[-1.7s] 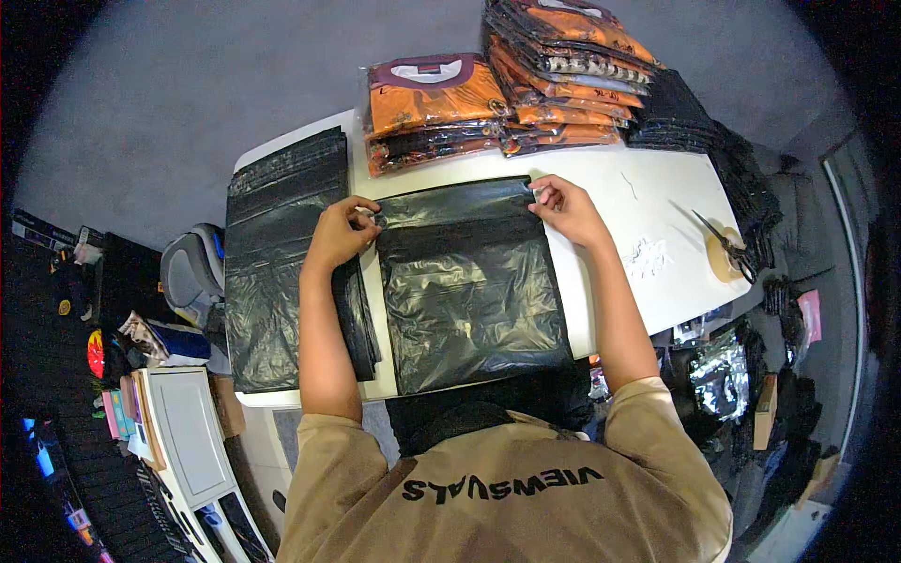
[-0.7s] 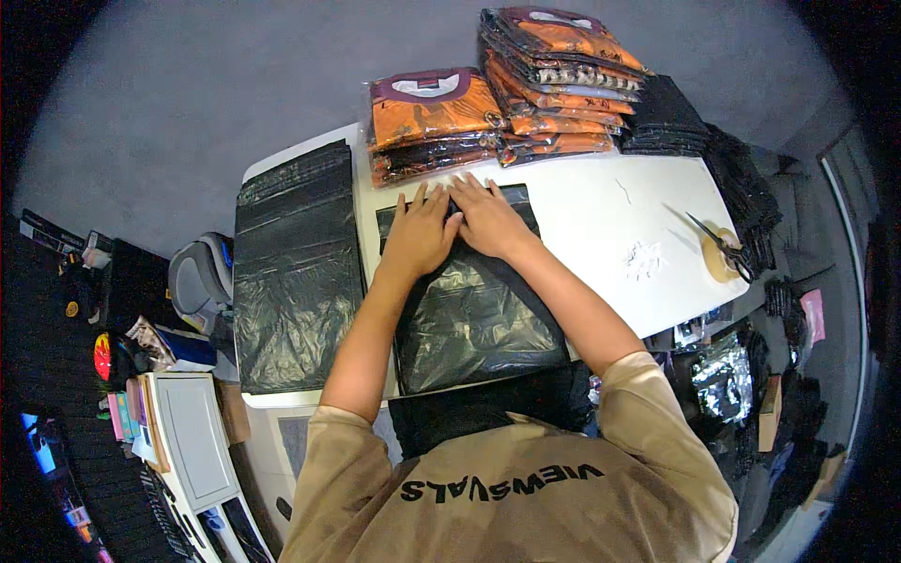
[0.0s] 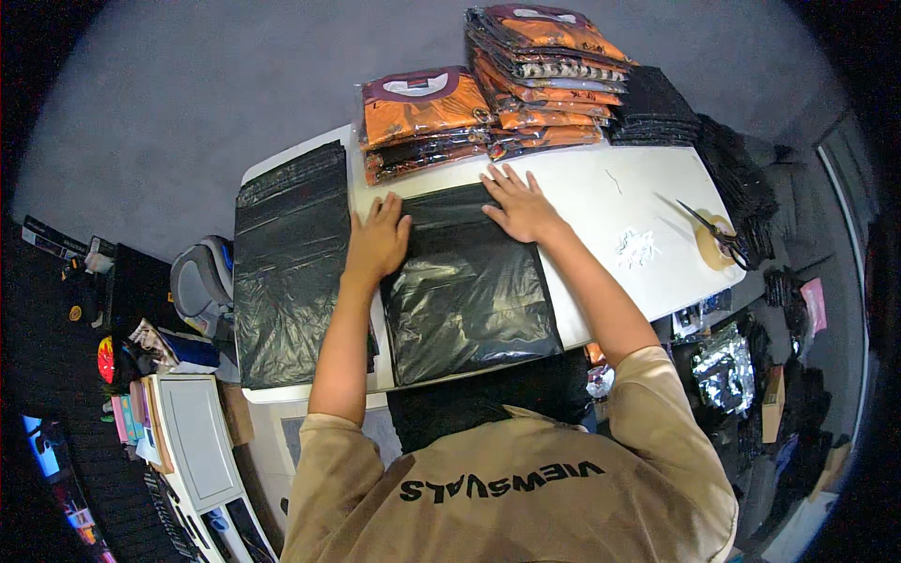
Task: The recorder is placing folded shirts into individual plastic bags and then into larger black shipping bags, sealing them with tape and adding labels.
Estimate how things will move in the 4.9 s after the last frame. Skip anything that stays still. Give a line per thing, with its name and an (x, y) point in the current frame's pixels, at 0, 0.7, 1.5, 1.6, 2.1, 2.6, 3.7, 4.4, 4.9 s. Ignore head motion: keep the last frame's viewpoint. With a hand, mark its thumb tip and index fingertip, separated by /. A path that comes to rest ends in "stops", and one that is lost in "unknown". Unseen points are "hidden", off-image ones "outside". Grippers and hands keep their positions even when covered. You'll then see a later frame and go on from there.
left hand: (406, 220)/(394, 198) (477, 209)/(443, 188) (399, 231)/(392, 199) (398, 232)/(392, 200) (401, 233)/(391, 200) (475, 226)/(470, 192) (415, 218)/(392, 194) (452, 216)/(424, 194) (408, 225)/(384, 199)
right hand: (483, 209)/(483, 175) (490, 210)/(492, 175) (526, 196)/(512, 175) (520, 200)/(508, 176) (521, 221)/(512, 189) (521, 223)/(512, 190) (478, 216)/(479, 183) (481, 218)/(479, 183) (494, 210)/(495, 179)

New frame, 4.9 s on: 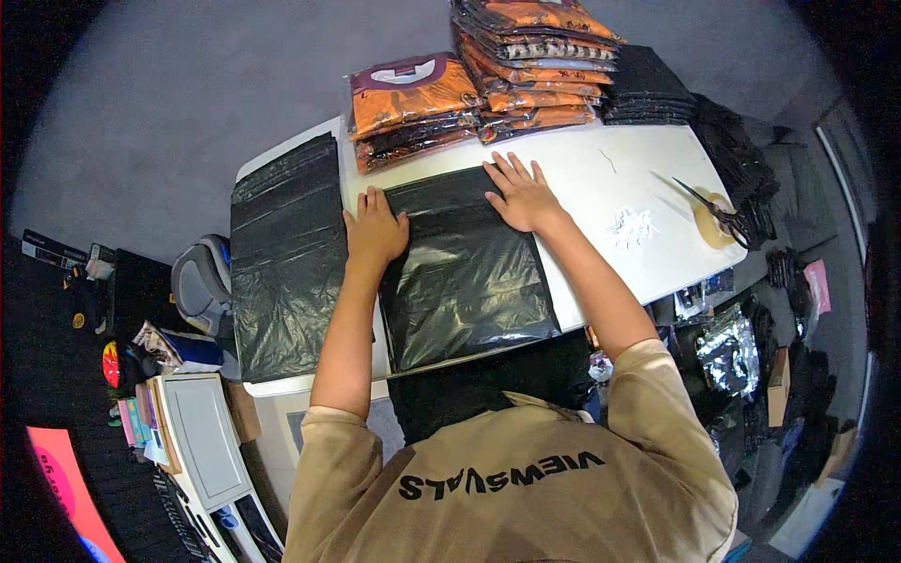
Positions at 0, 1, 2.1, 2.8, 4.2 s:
left hand: (401, 212)/(377, 187) (532, 355)/(536, 291) (540, 327)/(541, 268) (466, 266)/(438, 229) (454, 295)/(440, 247)

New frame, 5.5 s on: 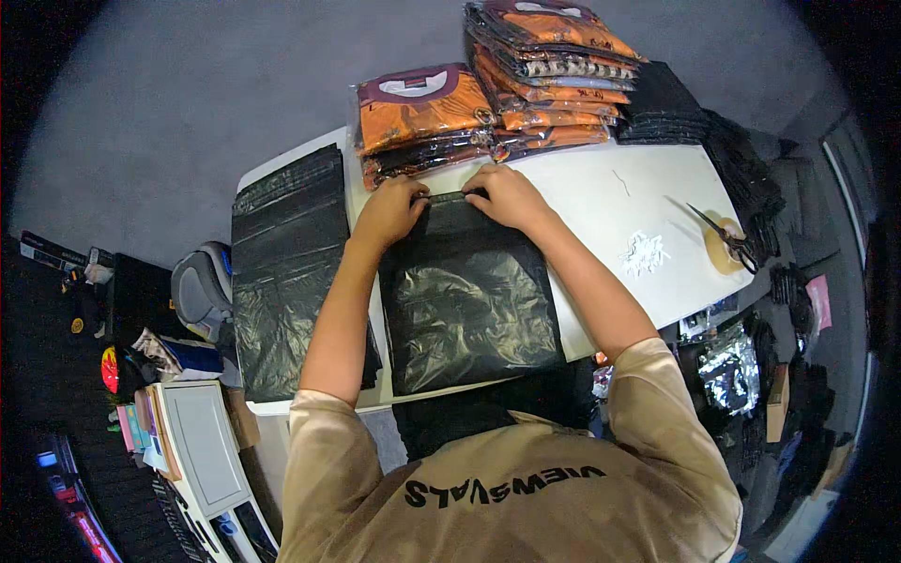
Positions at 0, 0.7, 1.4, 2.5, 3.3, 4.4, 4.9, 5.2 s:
left hand: (424, 202)/(424, 192) (439, 192)/(434, 189) (413, 194)/(405, 190) (361, 193)/(353, 194) (364, 283)/(359, 278) (477, 282)/(464, 238) (440, 342)/(428, 296) (492, 372)/(468, 302)
right hand: (470, 200)/(467, 190) (450, 194)/(449, 185) (501, 177)/(502, 171) (522, 166)/(527, 161) (560, 237)/(558, 231) (491, 238)/(494, 233) (510, 313)/(508, 269) (493, 346)/(503, 296)

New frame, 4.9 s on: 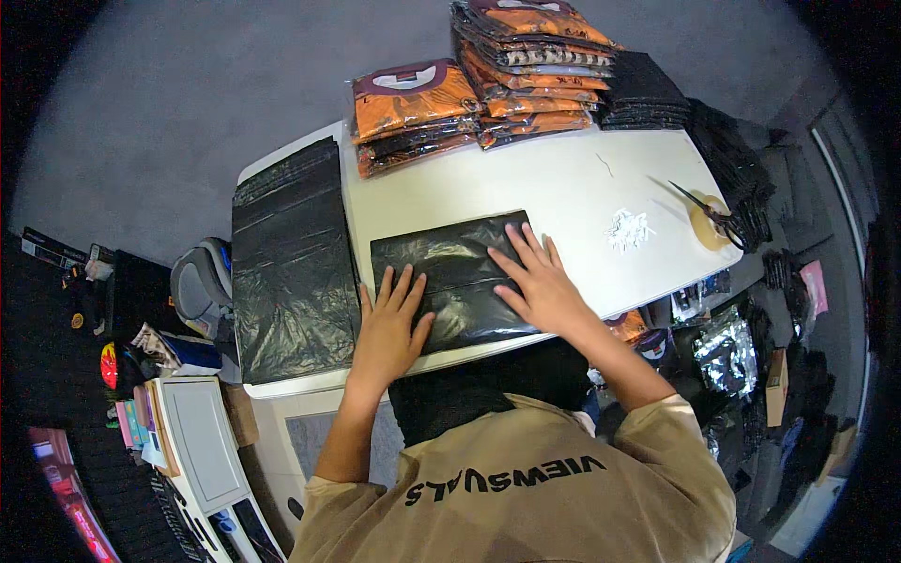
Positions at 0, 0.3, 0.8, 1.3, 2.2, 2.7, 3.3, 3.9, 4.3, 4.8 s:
black plastic shipping bag: (458, 283) (458, 284) (445, 258) (446, 255) (448, 259) (449, 260) (450, 255) (441, 260) (444, 260) (449, 259)
left hand: (432, 319)/(420, 274) (483, 347)/(457, 277) (473, 318)/(440, 258) (455, 287)/(440, 246) (374, 282)/(373, 274) (378, 284)/(377, 276) (490, 219)/(464, 192) (412, 239)/(377, 213) (469, 229)/(438, 199) (404, 275)/(400, 242)
right hand: (499, 289)/(495, 247) (483, 320)/(491, 272) (483, 289)/(484, 245) (476, 300)/(471, 256) (522, 237)/(524, 231) (476, 226)/(479, 209) (470, 231)/(463, 191) (451, 238)/(467, 187) (457, 240)/(468, 190) (503, 253)/(500, 216)

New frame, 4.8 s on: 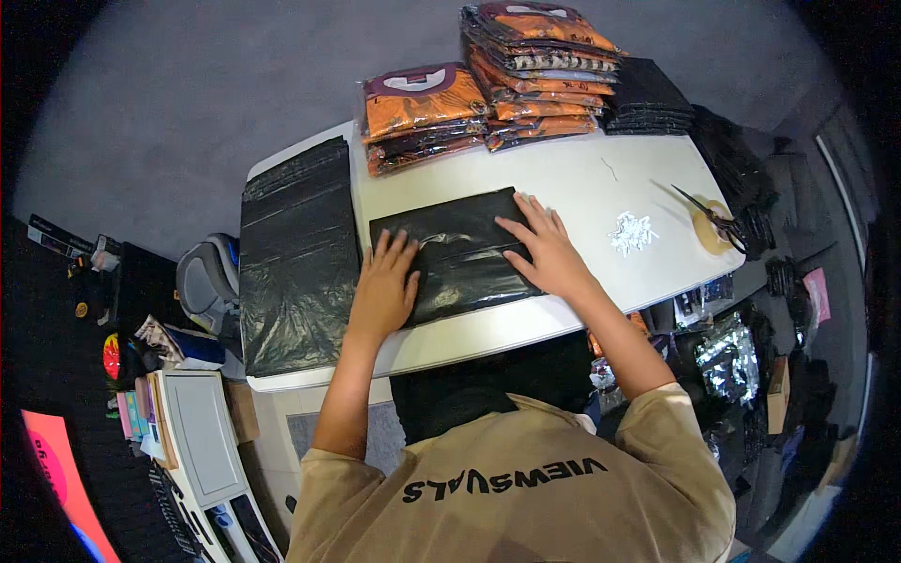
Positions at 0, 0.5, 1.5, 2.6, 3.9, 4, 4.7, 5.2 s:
left hand: (412, 272)/(408, 239) (383, 281)/(385, 271) (500, 234)/(475, 199) (425, 276)/(386, 249) (470, 278)/(448, 241) (467, 288)/(441, 250) (440, 235)/(412, 206) (459, 288)/(436, 248)
right hand: (509, 253)/(507, 217) (522, 248)/(520, 239) (530, 245)/(530, 239) (483, 226)/(493, 186) (470, 273)/(464, 234) (477, 284)/(475, 243) (464, 227)/(468, 192) (475, 278)/(476, 235)

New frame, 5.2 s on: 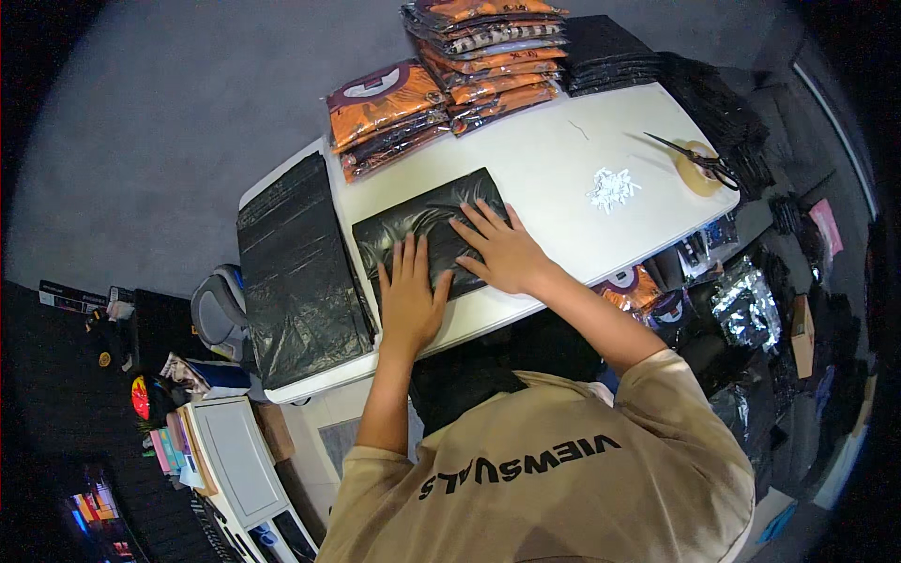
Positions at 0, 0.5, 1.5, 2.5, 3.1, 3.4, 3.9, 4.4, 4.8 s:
small white tape strip: hidden hidden hidden (585, 188) (506, 230) (410, 238) (436, 236) stops
left hand: (447, 273)/(419, 239) (436, 270)/(429, 254) (596, 204)/(592, 190) (580, 191)/(574, 189) (496, 233)/(490, 233) (400, 248)/(396, 246) (421, 237)/(415, 236) (422, 247)/(417, 245) (420, 244)/(413, 246)
right hand: (461, 262)/(457, 220) (541, 269)/(534, 236) (609, 202)/(610, 186) (608, 199)/(612, 186) (521, 231)/(520, 223) (466, 224)/(464, 218) (456, 246)/(451, 238) (452, 241)/(448, 234) (452, 238)/(444, 230)

